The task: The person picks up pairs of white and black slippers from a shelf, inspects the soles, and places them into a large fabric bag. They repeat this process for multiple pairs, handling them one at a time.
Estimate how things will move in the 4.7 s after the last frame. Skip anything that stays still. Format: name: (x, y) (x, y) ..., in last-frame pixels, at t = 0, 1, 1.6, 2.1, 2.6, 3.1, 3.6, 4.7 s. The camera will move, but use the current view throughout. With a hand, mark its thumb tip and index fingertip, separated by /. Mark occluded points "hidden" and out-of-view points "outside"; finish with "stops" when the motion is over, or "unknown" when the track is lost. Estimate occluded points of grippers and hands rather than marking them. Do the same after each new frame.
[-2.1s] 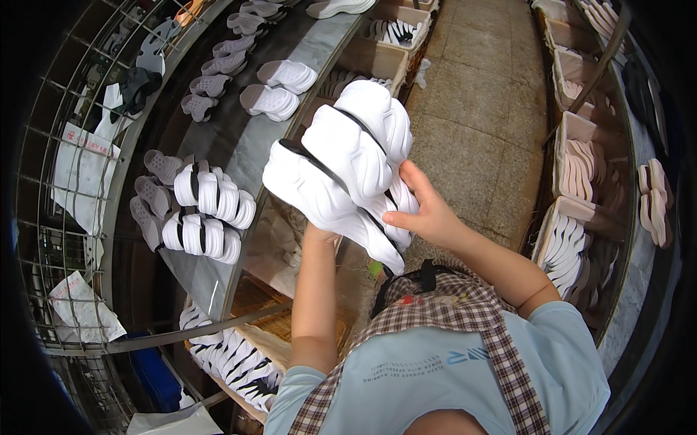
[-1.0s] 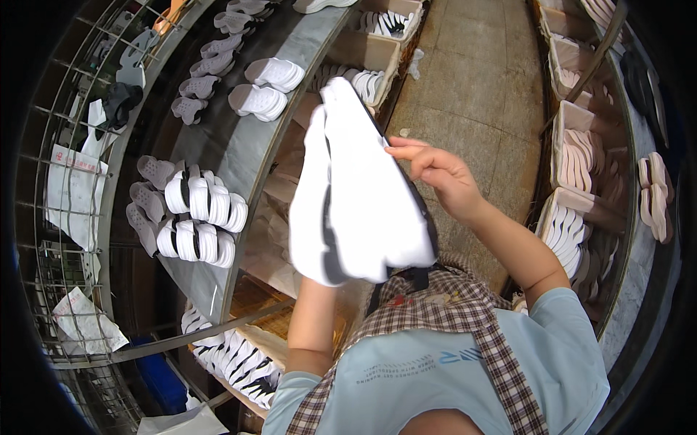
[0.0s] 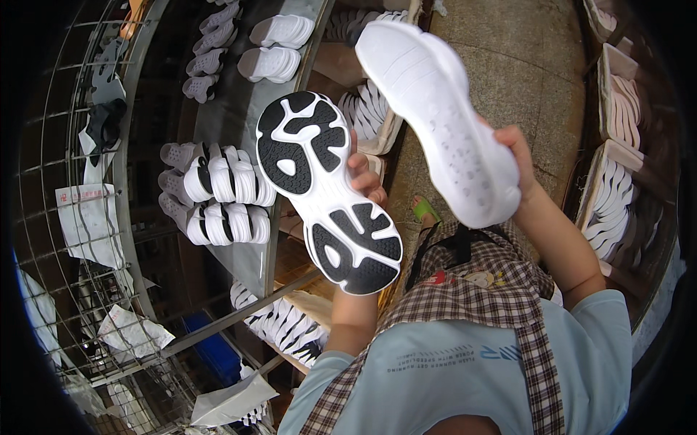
stack of three white and black shoe soles: (376, 169) (383, 170) (379, 170) (391, 172) (381, 168) (390, 198) (480, 239) (360, 185)
stack of two white and black shoe soles: (207, 176) (207, 176) (207, 176) (207, 176) (188, 176) (334, 211) (462, 266) (342, 180)
left hand: (311, 191)/(355, 138) (307, 180)/(331, 142) (323, 184)/(337, 150) (251, 172)/(196, 188) (211, 175)/(163, 172) (408, 279)/(357, 268) (401, 249)/(410, 203) (352, 205)/(340, 192)
right hand: (499, 136)/(441, 115) (469, 147)/(422, 146) (449, 160)/(410, 141) (408, 169)/(387, 162) (389, 156)/(375, 168) (371, 169)/(354, 178) (457, 216)/(449, 229) (502, 232)/(505, 235)

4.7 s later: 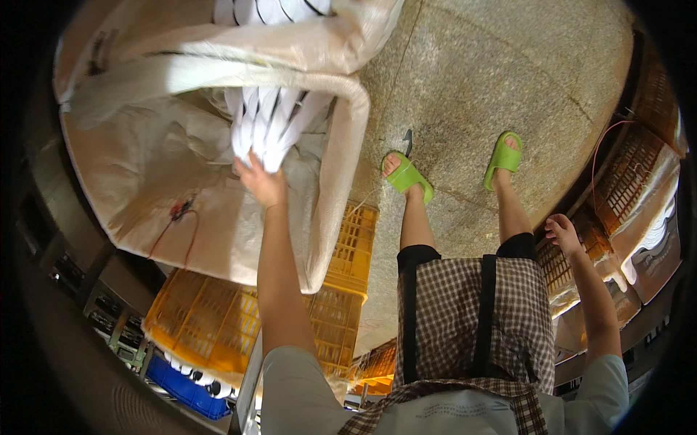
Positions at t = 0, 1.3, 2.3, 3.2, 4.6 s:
stack of three white and black shoe soles: (285, 122) (278, 190) stops
stack of two white and black shoe soles: (248, 122) (250, 149) (250, 149) (250, 149) hidden
left hand: (278, 165)/(249, 151) outside (87, 316)/(89, 300) outside/(231, 433) outside
right hand: (549, 219)/(548, 220) (538, 219)/(537, 214) (537, 286)/(542, 270) unknown

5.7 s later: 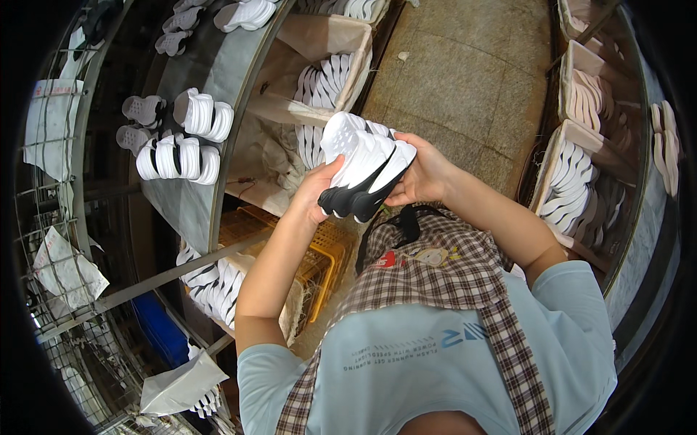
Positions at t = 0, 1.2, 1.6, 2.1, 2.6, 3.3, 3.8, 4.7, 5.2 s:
stack of three white and black shoe soles: (363, 166) (305, 115) (305, 143) (322, 148) (314, 149) (327, 149) (346, 158) (373, 160) (386, 179)
stack of two white and black shoe soles: (157, 158) (157, 158) (157, 158) (157, 158) (157, 158) (157, 158) (157, 158) (153, 187) (290, 202)
left hand: (342, 155)/(362, 156) (307, 148)/(301, 121) (300, 146)/(290, 125) (294, 134)/(308, 111) (252, 165)/(293, 125) (261, 156)/(277, 164) (311, 160)/(296, 149) (140, 197)/(148, 172) (296, 221)/(287, 215)
right hand: (395, 133)/(371, 158) (372, 165)/(359, 109) (373, 139)/(354, 84) (371, 149)/(372, 126) (420, 117)/(371, 94) (413, 130)/(365, 115) (369, 160)/(341, 140) (375, 124)/(353, 143) (373, 166)/(369, 164)

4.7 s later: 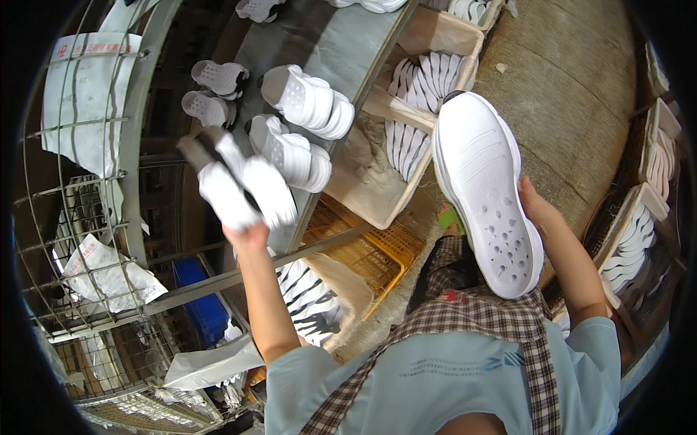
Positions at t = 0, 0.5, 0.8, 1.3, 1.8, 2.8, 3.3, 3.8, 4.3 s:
stack of three white and black shoe soles: (488, 194) (491, 205) (420, 197) (365, 149) (390, 162) stops
stack of two white and black shoe soles: (240, 185) (399, 222) (408, 204) (350, 142) (379, 144) (368, 164) stops
stack of three white and black shoe soles: (219, 77) (219, 77) (219, 77) (219, 77) (219, 77) (219, 77) (221, 79) (213, 71) (412, 52)
left hand: (217, 191)/(230, 161) (397, 241)/(383, 229) (404, 202)/(401, 192) (334, 150)/(319, 136) (375, 164)/(352, 152) (436, 211)/(441, 158) (231, 89)/(229, 91) (234, 76)/(232, 75) (361, 167)/(370, 143)
right hand: (515, 170)/(481, 177) (494, 206)/(483, 196) (433, 193)/(443, 185) (370, 160)/(367, 149) (365, 168)/(363, 163) (480, 241)/(480, 234) (485, 227)/(488, 222) (477, 217)/(478, 212) (494, 88)/(462, 86)

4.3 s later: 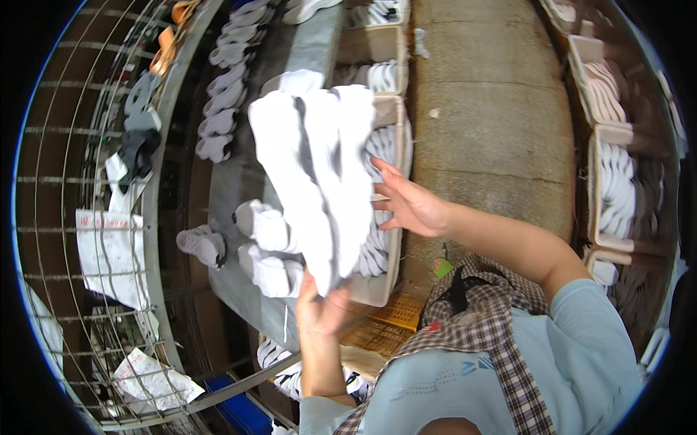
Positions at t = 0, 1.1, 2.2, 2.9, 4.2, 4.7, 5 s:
stack of three white and black shoe soles: (318, 174) (445, 233) (436, 220) (431, 200) (422, 209) (411, 215) (402, 207)
left hand: (313, 271)/(319, 249) (426, 199)/(456, 195) (407, 204)/(430, 200) (391, 205)/(411, 202) (376, 215)/(400, 203) (374, 224)/(387, 203) (376, 229)/(381, 203)
right hand: (382, 173)/(372, 174) (475, 189)/(451, 223) (464, 184)/(436, 219) (457, 177)/(430, 215) (448, 170)/(417, 214) (457, 217)/(419, 178) (457, 234)/(428, 172)

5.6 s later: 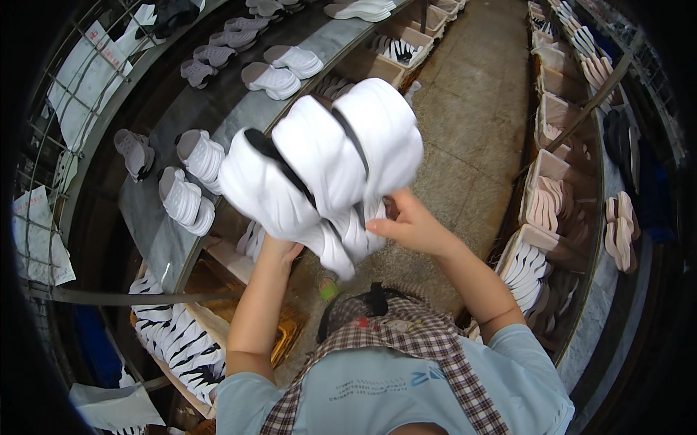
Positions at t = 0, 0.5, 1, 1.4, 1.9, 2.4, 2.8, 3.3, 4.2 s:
stack of three white and black shoe soles: (325, 172) (326, 208) (318, 219) (317, 228) (303, 222) (311, 235) (320, 225) (332, 219) (372, 338)
stack of white and black shoe soles: (202, 158) (202, 158) (202, 158) (202, 158) (202, 158) (202, 158) (207, 167) (207, 170) (383, 315)
left hand: (296, 191)/(301, 174) (297, 205)/(315, 200) (242, 231)/(306, 193) (279, 220)/(313, 196) (246, 228)/(273, 199) (297, 223)/(267, 196) (195, 148)/(206, 155) (205, 139)/(219, 141) (325, 309)/(336, 297)
right hand: (367, 228)/(364, 180) (389, 225)/(363, 198) (427, 197)/(377, 187) (377, 232)/(341, 207) (388, 211)/(343, 207) (334, 231)/(316, 220) (347, 231)/(326, 215) (350, 221)/(342, 208) (366, 301)/(362, 314)

